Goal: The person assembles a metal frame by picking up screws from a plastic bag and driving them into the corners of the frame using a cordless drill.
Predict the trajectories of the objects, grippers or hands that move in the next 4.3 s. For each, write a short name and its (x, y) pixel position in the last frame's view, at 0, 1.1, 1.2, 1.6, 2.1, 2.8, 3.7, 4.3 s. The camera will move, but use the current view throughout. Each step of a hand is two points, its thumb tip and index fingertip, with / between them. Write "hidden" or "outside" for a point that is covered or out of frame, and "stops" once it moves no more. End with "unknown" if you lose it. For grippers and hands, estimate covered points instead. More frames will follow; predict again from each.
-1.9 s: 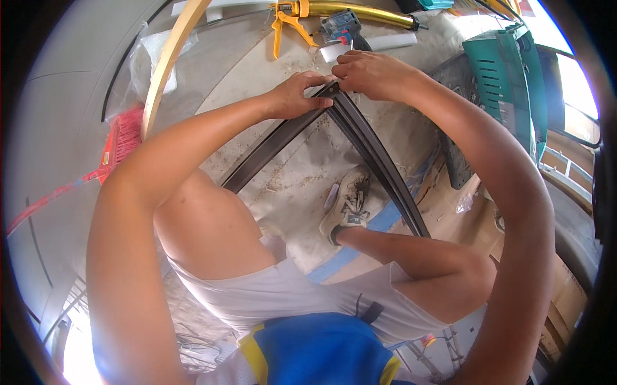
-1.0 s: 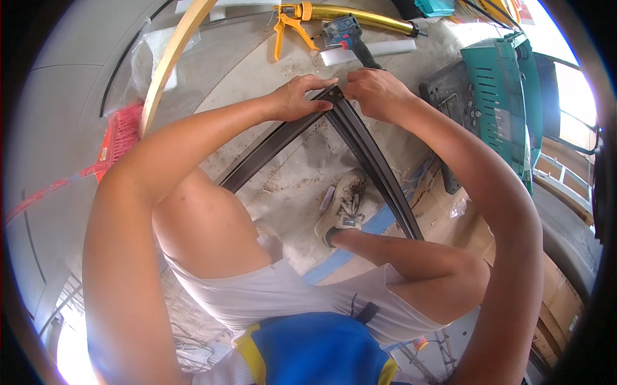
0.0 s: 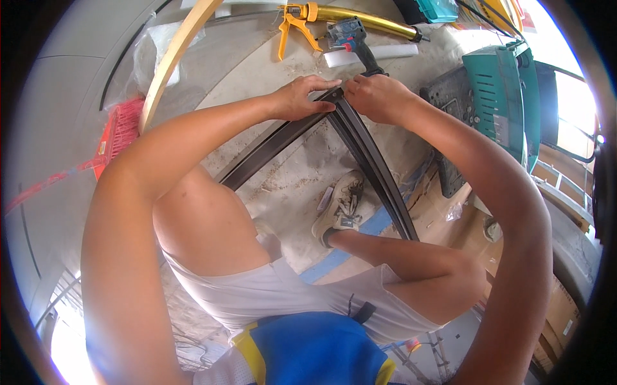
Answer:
small metal hex key: (344, 90) (349, 99) (349, 99) (348, 102) (343, 104) (346, 96) (335, 88) (336, 88)
left hand: (331, 109)/(342, 82) (332, 108)/(338, 79) (331, 114)/(338, 80) (323, 123)/(338, 83) stops
right hand: (359, 100)/(360, 100) (352, 101)/(371, 108) (353, 101)/(372, 109) (351, 105)/(361, 113) (348, 104)/(355, 118) (352, 99)/(356, 100) (354, 93)/(342, 93) (351, 92)/(340, 92)

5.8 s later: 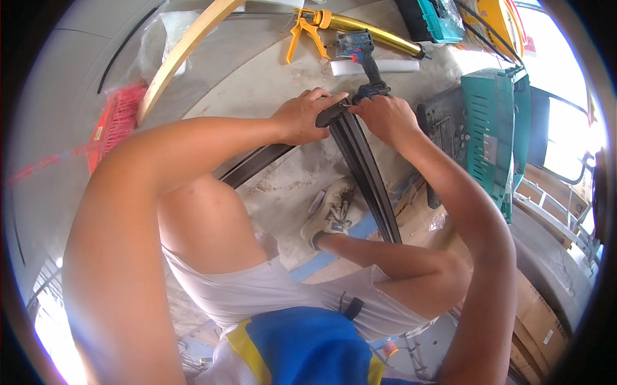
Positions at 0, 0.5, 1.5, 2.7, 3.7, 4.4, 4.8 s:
small metal hex key: (348, 106) (351, 110) (340, 114) (305, 108) (296, 101) stops
left hand: (326, 131)/(347, 94) (326, 129)/(347, 94) (327, 131)/(345, 92) (284, 152)/(302, 126) (283, 148)/(296, 121) (282, 148)/(299, 117) (280, 151)/(296, 122)
right hand: (354, 111)/(370, 114) (350, 119)/(359, 134) (334, 116)/(331, 140) (317, 108)/(299, 108) (324, 96)/(307, 95) (332, 96)/(310, 97) (329, 100)/(309, 101)

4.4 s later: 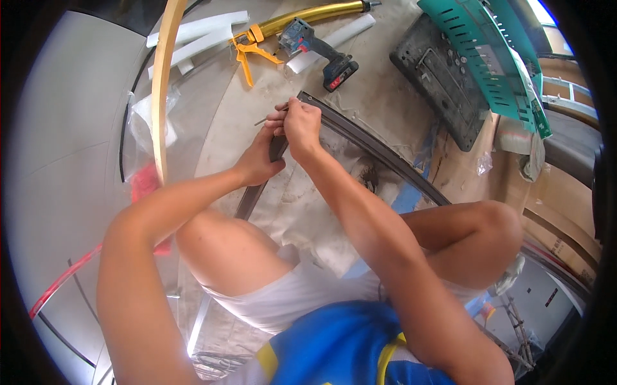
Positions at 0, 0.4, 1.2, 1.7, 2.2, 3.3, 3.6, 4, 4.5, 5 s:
small metal hex key: (268, 117) (270, 120) (268, 120) (354, 73) hidden (462, 244) (446, 248) hidden hidden hidden
left hand: (280, 162)/(282, 128) (280, 165)/(281, 134) (280, 165)/(281, 131) (279, 162)/(276, 120) (278, 146)/(276, 114) (404, 186)/(428, 173) (421, 240)/(439, 224) (435, 210)/(442, 188) (344, 111)/(336, 103) (384, 58)/(381, 48)
right hand: (294, 97)/(277, 108) (293, 103)/(278, 113) (289, 102)/(276, 111) (345, 74)/(332, 69) (529, 171)/(527, 172) (458, 247)/(455, 248) (445, 251)/(445, 245) (434, 239)/(435, 235) (451, 252)/(451, 252) (508, 315)/(507, 316)

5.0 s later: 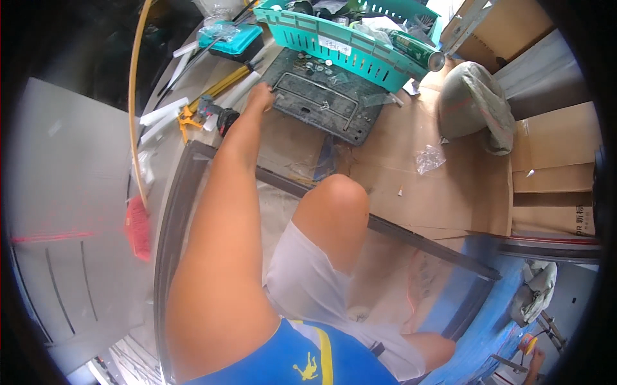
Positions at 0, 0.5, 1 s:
left hand: (262, 97)/(261, 91) (273, 98)/(269, 96) (286, 99)/(281, 96)
right hand: (532, 335)/(532, 336) (475, 323)/(477, 326) (451, 296)/(453, 298)

